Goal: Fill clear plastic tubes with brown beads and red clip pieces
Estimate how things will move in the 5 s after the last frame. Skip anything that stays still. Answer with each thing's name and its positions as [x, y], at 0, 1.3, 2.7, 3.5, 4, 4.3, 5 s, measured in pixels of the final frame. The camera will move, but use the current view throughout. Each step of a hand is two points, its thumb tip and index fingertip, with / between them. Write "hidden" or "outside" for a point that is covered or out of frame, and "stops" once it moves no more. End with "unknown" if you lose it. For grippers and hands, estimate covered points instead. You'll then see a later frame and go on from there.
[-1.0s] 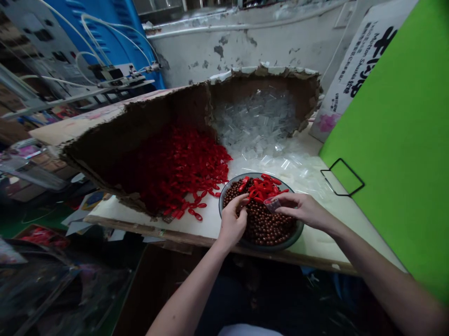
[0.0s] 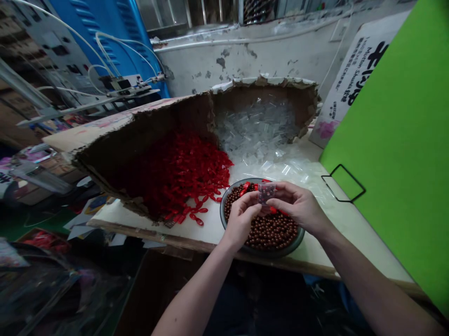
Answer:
clear plastic tube: [267, 193] [252, 194] [258, 208] [264, 211] [277, 222] [268, 215] [269, 226]
red plastic clip cap: hidden hidden [263, 198] [270, 201] [284, 220] [274, 207] [274, 223]
left hand: [263, 206]/[266, 196] [251, 200]/[251, 198] [261, 208]/[263, 205] [264, 207]/[268, 205] [279, 213]/[282, 219] [269, 204]/[271, 211] [269, 210]/[265, 226]
right hand: [269, 203]/[265, 186] [279, 200]/[275, 197] [266, 203]/[260, 197] [271, 199]/[262, 200] [269, 174]/[254, 177] [290, 169]/[275, 170] [275, 181]/[261, 183]

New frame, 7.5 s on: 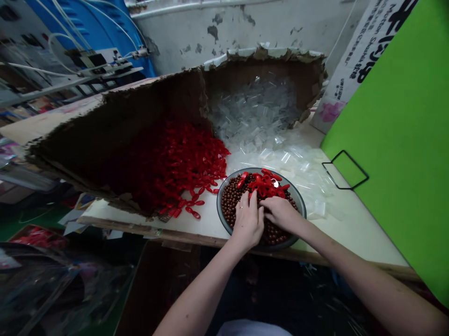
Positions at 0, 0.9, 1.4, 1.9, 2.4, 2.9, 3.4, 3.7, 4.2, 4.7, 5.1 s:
clear plastic tube: hidden [258, 197] [260, 199] [263, 200] [267, 194] [267, 205] [256, 199] [255, 198] [254, 201] [259, 203] [266, 205]
left hand: [262, 208]/[256, 192] [257, 207]/[259, 190] [245, 209]/[251, 195] [245, 205]/[252, 192] [271, 205]/[268, 189] [267, 217]/[266, 201] [258, 210]/[256, 195] [256, 208]/[255, 195] [250, 201]/[250, 198] [257, 205]/[255, 198] [268, 208]/[264, 202]
right hand: [266, 212]/[261, 212] [261, 201]/[260, 194] [271, 210]/[266, 211] [266, 205]/[265, 196] [280, 197]/[274, 180] [279, 207]/[281, 202] [281, 204]/[282, 199] [281, 201]/[279, 199] [280, 191]/[274, 186] [284, 191]/[280, 182] [274, 188]/[266, 186]

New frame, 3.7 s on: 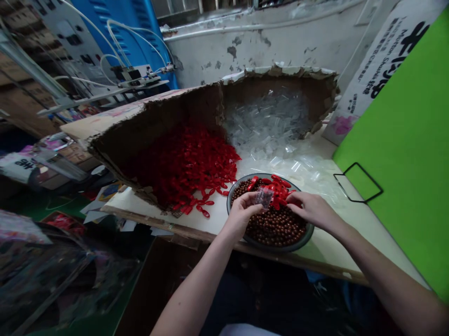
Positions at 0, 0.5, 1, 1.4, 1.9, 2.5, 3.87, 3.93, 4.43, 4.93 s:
clear plastic tube: [265, 198] [263, 200] [268, 202] [274, 205] [275, 207] [274, 217] [265, 210] [263, 210] [188, 237] hidden
red plastic clip cap: hidden [284, 194] [286, 192] [280, 195] [277, 196] [281, 209] [271, 209] [269, 211] [193, 229] hidden
left hand: [265, 207]/[264, 196] [260, 200]/[260, 198] [266, 203]/[264, 198] [276, 207]/[273, 203] [278, 208]/[277, 202] [274, 214]/[275, 212] [261, 194]/[258, 210] [258, 195]/[255, 211] [182, 225]/[185, 232] [170, 266]/[170, 269]
right hand: [289, 205]/[287, 204] [289, 193]/[282, 189] [292, 193]/[289, 185] [283, 189]/[275, 188] [280, 195]/[274, 189] [278, 175]/[265, 181] [275, 197]/[266, 194] [269, 204]/[263, 200] [326, 199]/[320, 195] [320, 218]/[314, 213]

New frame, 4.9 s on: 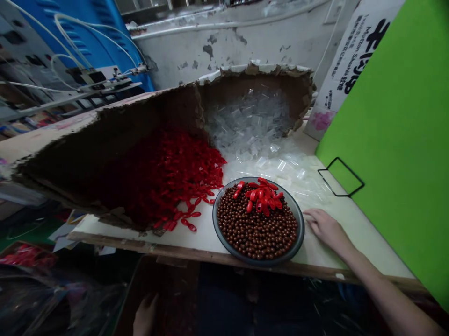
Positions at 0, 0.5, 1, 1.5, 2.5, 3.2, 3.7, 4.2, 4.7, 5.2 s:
clear plastic tube: hidden [285, 211] [264, 213] [261, 216] [256, 222] [264, 214] [267, 228] [259, 221] [256, 220] [254, 211]
left hand: [157, 292]/[157, 296] [231, 224]/[236, 213] [263, 219]/[263, 214] [243, 216]/[244, 206] [241, 218]/[244, 208] [268, 228]/[266, 208] [269, 244]/[271, 219] [262, 237]/[265, 215] [257, 236]/[258, 214] [257, 224]/[255, 206]
right hand: [310, 219]/[303, 214] [288, 215]/[281, 212] [267, 219]/[262, 206] [281, 220]/[275, 222] [259, 224]/[260, 213] [274, 218]/[265, 202] [278, 234]/[278, 224] [269, 224]/[271, 218] [272, 223]/[274, 220] [264, 211]/[259, 206]

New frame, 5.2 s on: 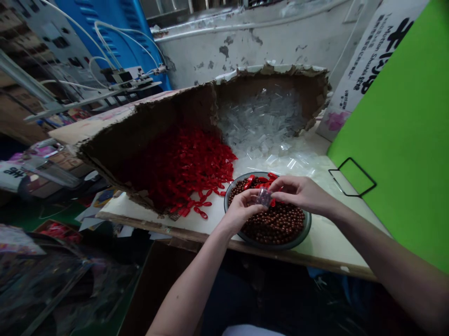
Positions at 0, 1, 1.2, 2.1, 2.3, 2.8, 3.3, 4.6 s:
clear plastic tube: [265, 197] [261, 195] [256, 197] [266, 204] [266, 206] [266, 202] [262, 205] [269, 236]
red plastic clip cap: hidden hidden [272, 199] [268, 191] [267, 192] [269, 194] [265, 196] [277, 235]
left hand: [267, 209]/[266, 193] [258, 194]/[264, 190] [257, 194]/[260, 190] [266, 200]/[270, 198] [266, 200]/[268, 200] [265, 197]/[269, 197] [264, 197]/[265, 198] [273, 215]/[267, 237]
right hand: [274, 196]/[270, 193] [272, 205]/[269, 200] [272, 203]/[271, 199] [286, 192]/[287, 191] [281, 200]/[281, 194] [280, 204]/[268, 187] [271, 207]/[264, 188] [270, 194]/[247, 198]

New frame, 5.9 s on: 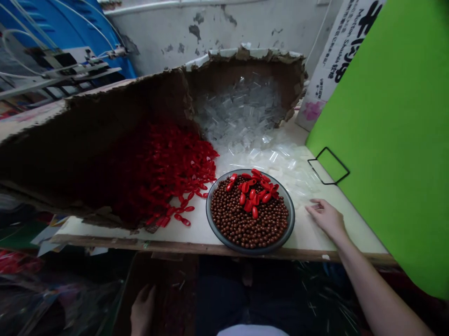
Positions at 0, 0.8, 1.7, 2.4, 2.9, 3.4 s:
clear plastic tube: hidden hidden [252, 202] [253, 202] [253, 211] [239, 206]
right hand: [307, 206]/[309, 201] [277, 210]/[275, 215] [252, 211]/[247, 201] [261, 208]/[253, 191] [263, 215]/[262, 207] [259, 211]/[254, 211]

